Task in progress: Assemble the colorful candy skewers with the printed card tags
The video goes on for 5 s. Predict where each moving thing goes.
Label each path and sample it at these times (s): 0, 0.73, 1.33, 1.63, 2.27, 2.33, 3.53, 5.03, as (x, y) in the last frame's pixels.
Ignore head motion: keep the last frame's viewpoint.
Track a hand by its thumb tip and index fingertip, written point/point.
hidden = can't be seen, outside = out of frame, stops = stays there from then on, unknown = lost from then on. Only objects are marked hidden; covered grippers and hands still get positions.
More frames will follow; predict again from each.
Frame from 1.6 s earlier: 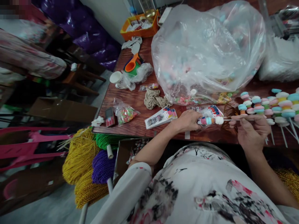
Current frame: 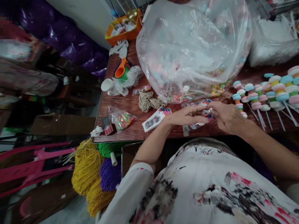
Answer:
candy skewer with white end marshmallow: (204, 116) (202, 121) (190, 134) hidden hidden hidden (206, 128) (205, 119)
clear printed candy wrapper: (202, 118) (201, 123) (188, 136) hidden hidden hidden (205, 130) (206, 118)
gold twist tie: hidden hidden hidden hidden hidden hidden (242, 97) (212, 115)
left hand: (209, 125)/(213, 121) (203, 113)/(208, 113) (199, 126)/(199, 131) (203, 137)/(199, 141) (203, 138)/(197, 143) (204, 139)/(201, 143) (215, 120)/(215, 123) (211, 120)/(213, 124)
right hand: (212, 115)/(204, 109) (205, 116)/(205, 116) (203, 123)/(197, 121) (204, 129)/(206, 134) (205, 134)/(207, 138) (204, 134)/(207, 139) (246, 96)/(246, 94) (214, 122)/(213, 119)

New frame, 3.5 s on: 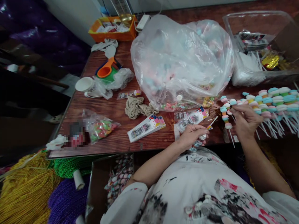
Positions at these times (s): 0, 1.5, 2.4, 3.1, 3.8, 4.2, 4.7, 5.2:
candy skewer with white end marshmallow: (201, 138) (200, 129) (189, 155) (193, 120) (182, 137) (144, 166) hidden hidden
clear printed candy wrapper: (200, 140) (201, 128) (188, 155) (193, 121) (182, 137) (144, 166) hidden hidden
gold twist tie: (231, 110) (207, 125) hidden (199, 140) (191, 148) (154, 167) hidden hidden
left hand: (210, 130)/(208, 133) (207, 130)/(208, 134) (207, 160)/(205, 158) (205, 130)/(209, 125) (184, 144)/(185, 140) (148, 167)/(145, 161) (128, 174)/(127, 170) (131, 169)/(128, 167)
right hand: (234, 110)/(234, 108) (208, 132)/(207, 129) (214, 158)/(208, 158) (204, 137)/(199, 139) (190, 149)/(193, 150) (173, 160)/(171, 155) (191, 154)/(190, 150) (192, 160)/(187, 159)

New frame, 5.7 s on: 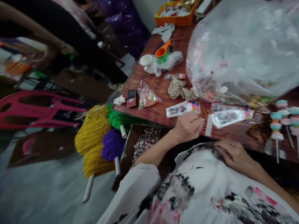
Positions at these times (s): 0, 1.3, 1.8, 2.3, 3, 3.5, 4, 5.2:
candy skewer with pink end marshmallow: outside outside outside outside outside outside (289, 120) (260, 124)
clear printed candy wrapper: (232, 116) (233, 112) (237, 112) (233, 111) (236, 115) (236, 115) (237, 116) (239, 118)
left hand: (203, 124)/(202, 122) (230, 117)/(230, 116) (232, 112)/(232, 114) (232, 117)/(227, 118) (231, 116)/(229, 118) (232, 113)/(232, 115) (234, 115)/(233, 116) (242, 127)/(244, 117)
right hand: (220, 148)/(215, 148) (246, 142)/(240, 140) (250, 118)/(254, 107) (246, 121)/(239, 118) (286, 137)/(276, 133) outside/(297, 141) outside unknown

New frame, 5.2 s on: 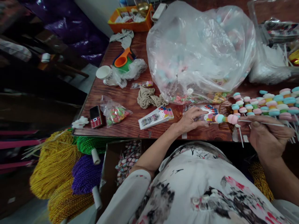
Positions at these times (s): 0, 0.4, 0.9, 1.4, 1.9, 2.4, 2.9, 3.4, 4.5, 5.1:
candy skewer with pink end marshmallow: (221, 119) (218, 118) (218, 122) (214, 123) (215, 128) (209, 125) (212, 122) (213, 128) (210, 122) (212, 132)
clear printed candy wrapper: (207, 116) (204, 118) (206, 122) (208, 123) (209, 128) (207, 125) (209, 123) (208, 128) (208, 122) (209, 132)
left hand: (207, 126)/(209, 115) (215, 129)/(212, 120) (213, 130)/(208, 125) (220, 135)/(214, 128) (219, 148)/(209, 136) (219, 142)/(218, 127) (222, 136)/(215, 126) (219, 144)/(209, 133) (205, 127)/(206, 120) (220, 152)/(213, 144)

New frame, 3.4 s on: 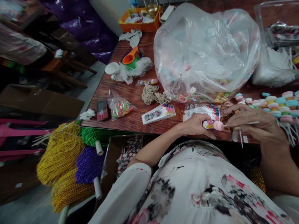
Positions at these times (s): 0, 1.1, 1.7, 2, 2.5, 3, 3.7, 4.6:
candy skewer with pink end marshmallow: (213, 125) (210, 120) (211, 128) (211, 123) (207, 127) (207, 119) (200, 132) (197, 119)
clear printed candy wrapper: (208, 125) (208, 120) (209, 129) (210, 123) (207, 127) (208, 118) (200, 132) (197, 119)
left hand: (218, 140)/(209, 130) (205, 125)/(206, 119) (218, 147)/(212, 140) (222, 137)/(214, 128) (218, 123)/(217, 124) (214, 117)/(212, 116) (210, 123)/(206, 126) (198, 128)/(193, 134)
right hand: (236, 129)/(231, 128) (225, 114)/(224, 116) (230, 124)/(227, 123) (223, 118)/(223, 121) (220, 119)/(221, 121) (212, 121)/(213, 118) (209, 119)/(209, 119) (203, 124)/(197, 123)

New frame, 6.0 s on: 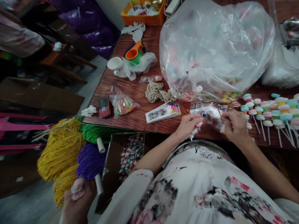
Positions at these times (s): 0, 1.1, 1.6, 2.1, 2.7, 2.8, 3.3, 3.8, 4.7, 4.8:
candy skewer with pink end marshmallow: (196, 128) (200, 121) (206, 115) (199, 145) (212, 114) (209, 106) (200, 126) (161, 150) hidden hidden
clear printed candy wrapper: (197, 127) (201, 120) (208, 113) (198, 145) (212, 116) (209, 108) (200, 129) hidden hidden hidden
left hand: (205, 118)/(204, 120) (207, 113)/(203, 121) (214, 117)/(207, 123) (213, 153)/(212, 150) (213, 132)/(212, 131) (215, 133)/(211, 132) (202, 126)/(206, 116) (157, 148)/(161, 150) (213, 123)/(216, 118) (212, 120)/(212, 118)
right hand: (222, 119)/(220, 120) (210, 115)/(207, 110) (211, 118)/(211, 120) (222, 147)/(212, 147) (217, 110)/(218, 116) (215, 115)/(216, 121) (205, 123)/(202, 124) (186, 143)/(181, 143) (239, 127)/(238, 123) (239, 127)/(237, 122)

